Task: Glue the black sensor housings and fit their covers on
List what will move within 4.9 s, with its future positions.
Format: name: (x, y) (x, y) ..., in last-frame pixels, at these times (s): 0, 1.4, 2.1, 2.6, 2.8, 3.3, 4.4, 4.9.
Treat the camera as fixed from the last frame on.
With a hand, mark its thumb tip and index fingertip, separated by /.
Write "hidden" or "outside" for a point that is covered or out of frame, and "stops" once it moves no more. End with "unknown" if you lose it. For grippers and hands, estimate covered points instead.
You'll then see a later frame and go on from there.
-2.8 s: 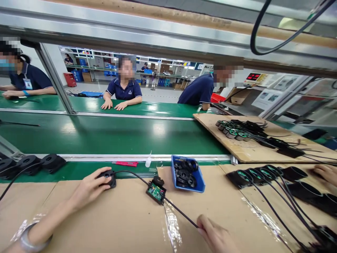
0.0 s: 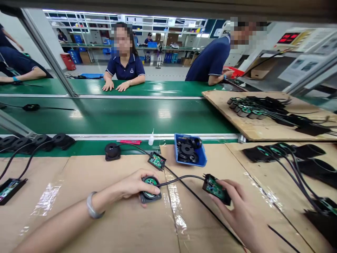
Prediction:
small white glue bottle: (151, 140) (195, 194) (192, 186) (183, 194) (181, 193) (179, 192) (188, 192) (184, 193)
left hand: (162, 192)/(159, 187) (155, 201)/(156, 178) (155, 200)/(157, 179) (155, 199)/(157, 181) (155, 198)/(157, 180) (154, 197)/(157, 180) stops
right hand: (216, 195)/(217, 183) (199, 192)/(195, 186) (189, 183)/(188, 178) (174, 196)/(176, 184) (172, 193)/(174, 183) (173, 190)/(172, 181) (182, 195)/(183, 182) (175, 195)/(176, 184)

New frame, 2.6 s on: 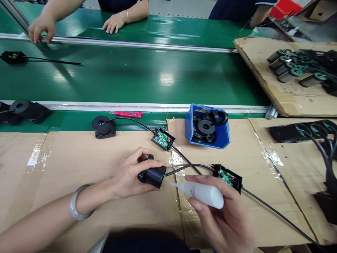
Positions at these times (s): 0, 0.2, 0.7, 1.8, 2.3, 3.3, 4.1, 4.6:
small white glue bottle: (203, 193) (200, 192) (198, 191) (207, 188) (201, 188) (194, 191) (193, 197) (193, 194)
left hand: (159, 185)/(162, 166) (158, 184)/(162, 165) (157, 182)/(162, 165) stops
right hand: (190, 196)/(195, 180) (187, 193)/(191, 179) (189, 190)/(189, 178) (199, 192)/(203, 177) (189, 190)/(193, 178) (184, 190)/(185, 180) (185, 195)/(185, 185) (187, 194)/(186, 184)

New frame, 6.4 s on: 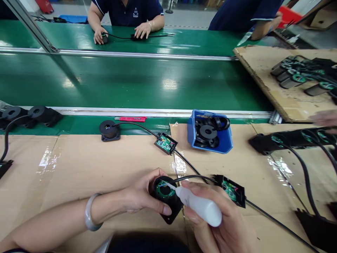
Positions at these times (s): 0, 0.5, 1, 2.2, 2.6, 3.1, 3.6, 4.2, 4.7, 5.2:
black sensor housing with cable and circuit box: (166, 196) (159, 183) (152, 172) (158, 176) (156, 173) (157, 169) (158, 168) (159, 168) stops
small white glue bottle: (200, 205) (279, 200) (163, 117) stops
round black housing cover: (208, 132) (208, 132) (208, 132) (165, 173) (155, 171) (155, 166) (157, 166) (159, 165) stops
left hand: (174, 220)/(168, 185) (169, 204)/(167, 174) (158, 184)/(162, 164) (162, 185)/(169, 162) (153, 181)/(159, 163) (156, 178)/(163, 173) (156, 176)/(162, 172) (158, 175)/(164, 173) (157, 175)/(160, 177) (161, 175)/(160, 179)
right hand: (184, 204)/(187, 191) (199, 190)/(208, 171) (158, 116)/(160, 114) (170, 176)/(163, 161) (169, 178)/(167, 162) (176, 169)/(172, 170) (177, 167)/(172, 169) (178, 168)/(171, 169) (179, 170)/(171, 170) (182, 169)/(173, 169)

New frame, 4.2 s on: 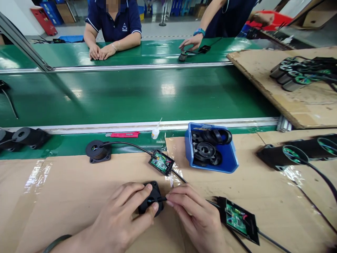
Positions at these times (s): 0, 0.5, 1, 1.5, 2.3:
black sensor housing with cable and circuit box: (151, 199) (152, 197) (153, 198) (154, 199) (157, 212)
round black housing cover: (148, 200) (150, 199) (152, 199) (155, 201) (158, 208)
left hand: (147, 212)/(157, 206) (148, 212)/(153, 210) (154, 209)/(153, 212) (153, 208)/(158, 194) (160, 197)/(171, 190)
right hand: (174, 197)/(165, 201) (175, 200)/(165, 201) (178, 200)/(166, 202) (164, 209)/(157, 185) (162, 208)/(152, 188)

